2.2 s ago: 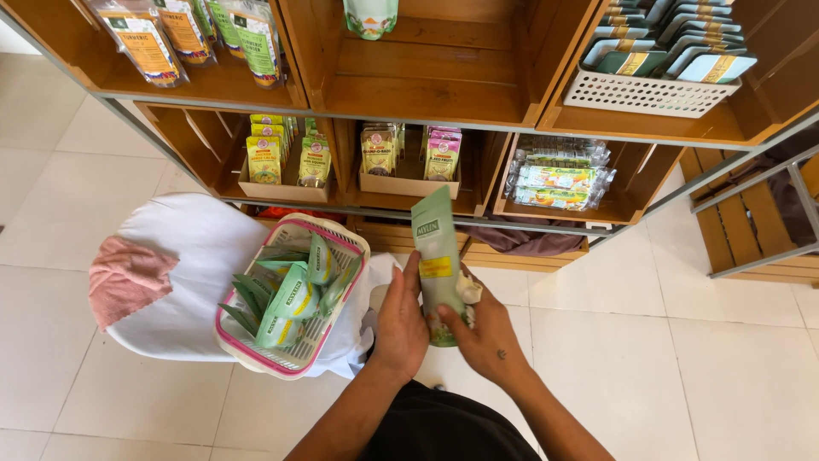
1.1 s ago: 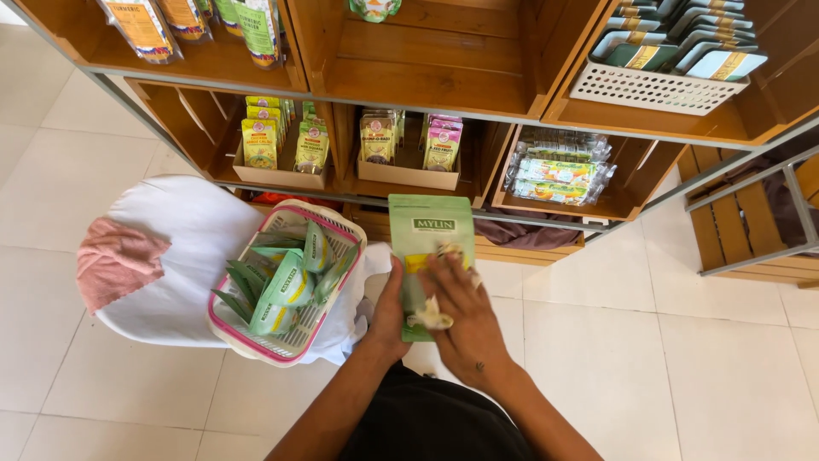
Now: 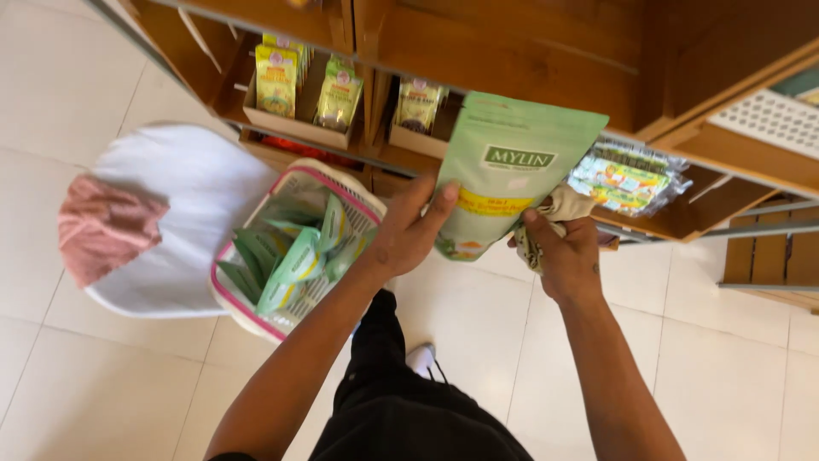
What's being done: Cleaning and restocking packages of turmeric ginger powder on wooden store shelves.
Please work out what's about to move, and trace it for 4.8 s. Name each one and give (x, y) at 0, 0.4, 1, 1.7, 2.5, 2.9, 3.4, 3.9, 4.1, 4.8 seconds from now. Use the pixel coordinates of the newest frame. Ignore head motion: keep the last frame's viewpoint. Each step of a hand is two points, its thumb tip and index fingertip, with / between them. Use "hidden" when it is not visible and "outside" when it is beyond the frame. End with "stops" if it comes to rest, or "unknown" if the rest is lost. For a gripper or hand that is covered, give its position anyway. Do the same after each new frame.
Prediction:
small cream wiping cloth: (550, 220) (581, 19) outside (479, 136) (421, 314) (455, 349) (494, 371) (563, 410) (530, 394) (482, 366)
green Mylin turmeric pouch: (503, 179) outside outside outside stops
green Mylin turmeric pouch: (301, 257) (301, 257) (301, 257) (301, 257) (300, 270) (392, 330) (488, 321) (509, 327) (510, 318) (518, 307)
left hand: (452, 192)/(447, 192) (466, 39)/outside (501, 3)/outside (313, 290)/(285, 267) (287, 288)/(285, 287) (349, 318)/(344, 313) (442, 303)/(498, 303) (471, 320)/(534, 330) (479, 314)/(533, 320) (487, 317)/(546, 337)
right hand: (529, 210)/(527, 199) (554, 7)/outside outside (371, 305)/(374, 291) (414, 320)/(415, 307) (439, 317)/(415, 303) (526, 349)/(502, 335) (574, 446)/(573, 433) (512, 439)/(527, 414) (476, 419)/(490, 388)

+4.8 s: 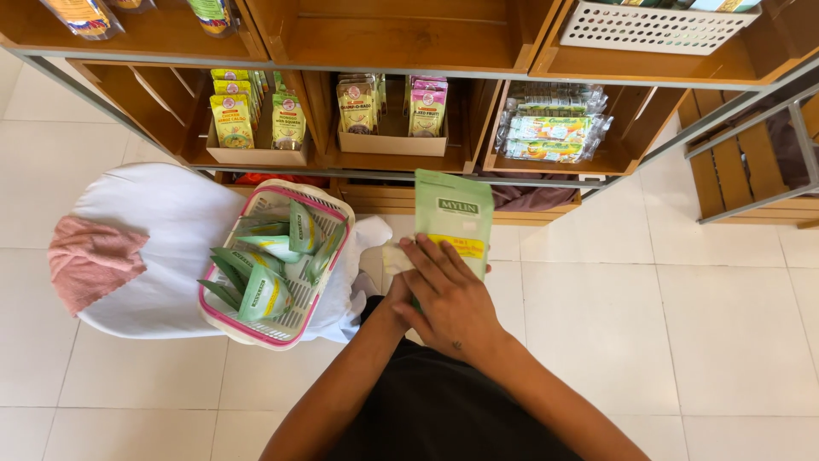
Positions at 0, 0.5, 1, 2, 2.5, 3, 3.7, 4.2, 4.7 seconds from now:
small cream wiping cloth: (398, 260) (475, 273) (484, 321) (491, 176) (448, 183) (413, 278) (450, 250) (403, 119) outside
green Mylin turmeric pouch: (452, 237) (443, 242) (434, 228) (463, 278) (477, 266) (455, 238) (406, 198) (376, 59) outside
left hand: (413, 238)/(468, 244) (440, 240)/(420, 220) (413, 229)/(460, 217) (442, 258)/(490, 262) (443, 249)/(480, 250) (423, 240)/(471, 244) (371, 194)/(416, 193) (327, 120)/(320, 101) (318, 112)/(300, 82)
right hand: (402, 304)/(410, 278) (453, 288)/(462, 244) (481, 266)/(468, 265) (488, 210)/(490, 176) (444, 229)/(443, 190) (409, 315)/(409, 300) (427, 221)/(426, 200) (384, 90)/(393, 71) outside

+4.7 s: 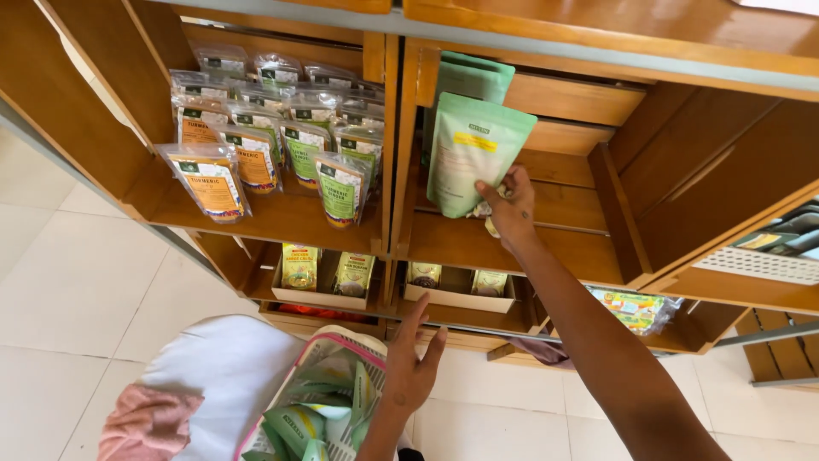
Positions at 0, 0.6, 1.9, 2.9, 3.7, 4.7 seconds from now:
small cream wiping cloth: (491, 213) (482, 201) outside outside outside outside
green Mylin turmeric pouch: (473, 154) (460, 150) (449, 186) stops
green Mylin turmeric pouch: (316, 451) (316, 451) (316, 451) outside (567, 458) outside
left hand: (444, 331)/(424, 294) (409, 402)/(391, 371) outside (355, 456)/(409, 429) outside outside
right hand: (479, 183)/(493, 173) (463, 176)/(479, 161) outside outside outside outside

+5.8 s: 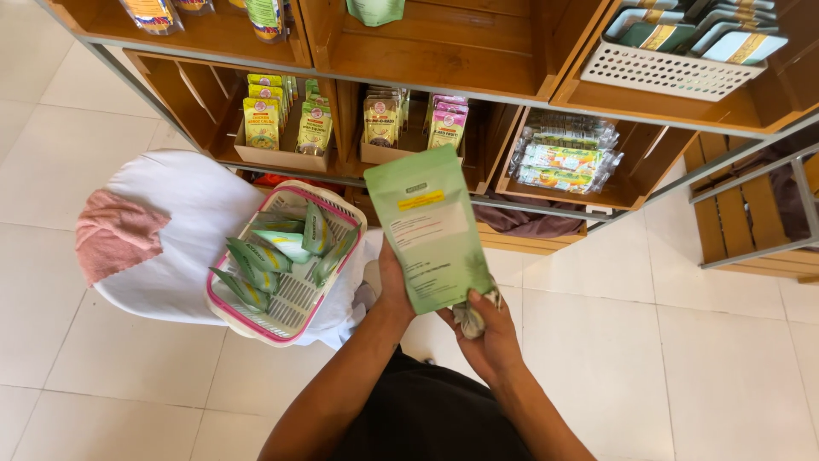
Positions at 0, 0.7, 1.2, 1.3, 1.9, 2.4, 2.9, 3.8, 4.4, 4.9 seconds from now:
small cream wiping cloth: (473, 315) (475, 273) (491, 198) (475, 197) (416, 266) (500, 300) (423, 228) (409, 51) (392, 45) (428, 30)
green Mylin turmeric pouch: (430, 230) (447, 255) (468, 291) (471, 295) (460, 261) (405, 228) (387, 189) outside (381, 8) outside
left hand: (393, 226)/(435, 217) (407, 233)/(453, 232) (447, 247)/(501, 257) (448, 245)/(498, 254) (431, 257)/(466, 259) (372, 201)/(433, 196) (360, 170)/(401, 165) (369, 31)/outside (386, 58)/(331, 9) (384, 42)/outside
right hand: (479, 290)/(471, 266) (455, 309)/(467, 251) (471, 229)/(485, 181) (457, 229)/(469, 179) (403, 306)/(407, 251) (503, 278)/(491, 267) (400, 236)/(412, 203) (403, 6)/(399, 7) (391, 13)/(388, 14) outside

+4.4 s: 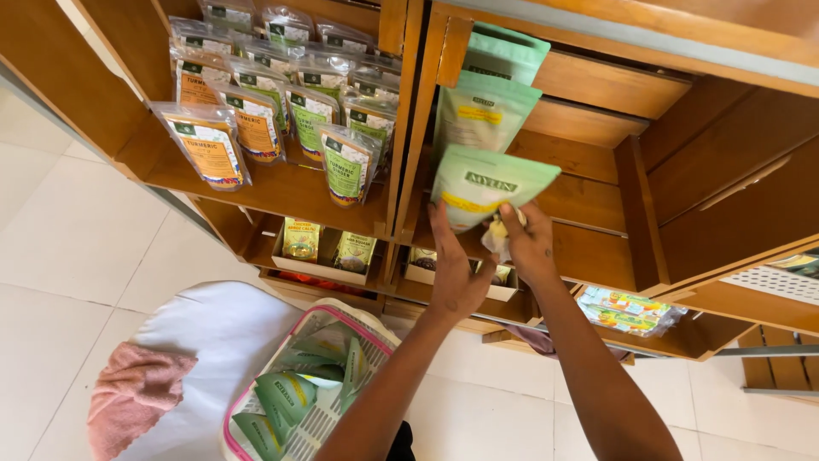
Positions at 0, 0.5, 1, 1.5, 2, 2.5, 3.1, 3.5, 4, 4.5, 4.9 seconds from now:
small cream wiping cloth: (499, 236) (536, 216) (519, 210) (544, 216) (511, 225) (518, 230) (497, 386) outside outside (455, 435) (477, 432)
green Mylin turmeric pouch: (482, 115) (482, 115) (536, 125) (541, 120) (498, 97) (505, 95) stops
green Mylin turmeric pouch: (486, 190) (475, 165) (476, 171) (478, 169) (488, 166) (492, 168) (490, 176) stops
green Mylin turmeric pouch: (377, 399) (377, 399) (377, 399) (377, 399) (377, 399) (377, 399) (377, 399) (377, 399) (377, 399) (364, 414) (430, 385)
left hand: (496, 258)/(441, 204) (496, 241)/(442, 187) (497, 241)/(445, 188) (486, 237)/(441, 184) (481, 223)/(450, 172) (484, 225)/(456, 173) (510, 400)/(487, 364) outside outside/(384, 441) (355, 439)/(360, 424) (391, 397)/(385, 376)
right hand: (504, 205)/(496, 201) (537, 172)/(533, 153) (521, 172)/(519, 162) (520, 191)/(555, 144) (503, 179)/(507, 165) (548, 187)/(542, 188) (517, 362)/(503, 354) outside (421, 458)/(418, 452) (444, 420)/(439, 416) (477, 374)/(446, 374)

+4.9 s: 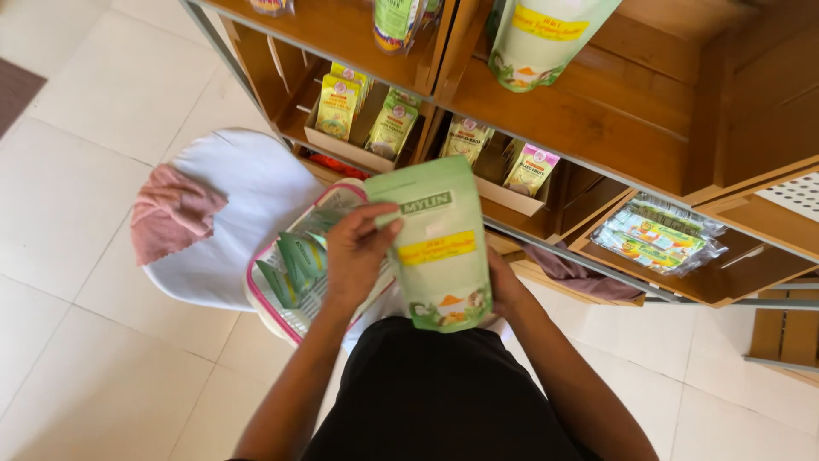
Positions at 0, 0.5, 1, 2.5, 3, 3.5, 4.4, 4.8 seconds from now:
small cream wiping cloth: (471, 294) (510, 276) (579, 246) (562, 245) (592, 259) (548, 213) (593, 261) (555, 283)
green Mylin turmeric pouch: (435, 246) (489, 238) (521, 235) (530, 215) (536, 224) (555, 221) (565, 207) (554, 185)
left hand: (398, 226)/(395, 207) (480, 177)/(515, 168) (509, 204)/(564, 207) (512, 217)/(510, 191) (490, 192)/(557, 210) (510, 223)/(550, 232) (585, 237)/(564, 152) (533, 220)/(515, 163)
right hand: (482, 242)/(452, 243) (511, 256)/(508, 251) (530, 283)/(584, 223) (524, 285)/(562, 235) (553, 279)/(585, 238) (510, 270)/(533, 210) (573, 251)/(583, 231) (578, 221)/(570, 206)

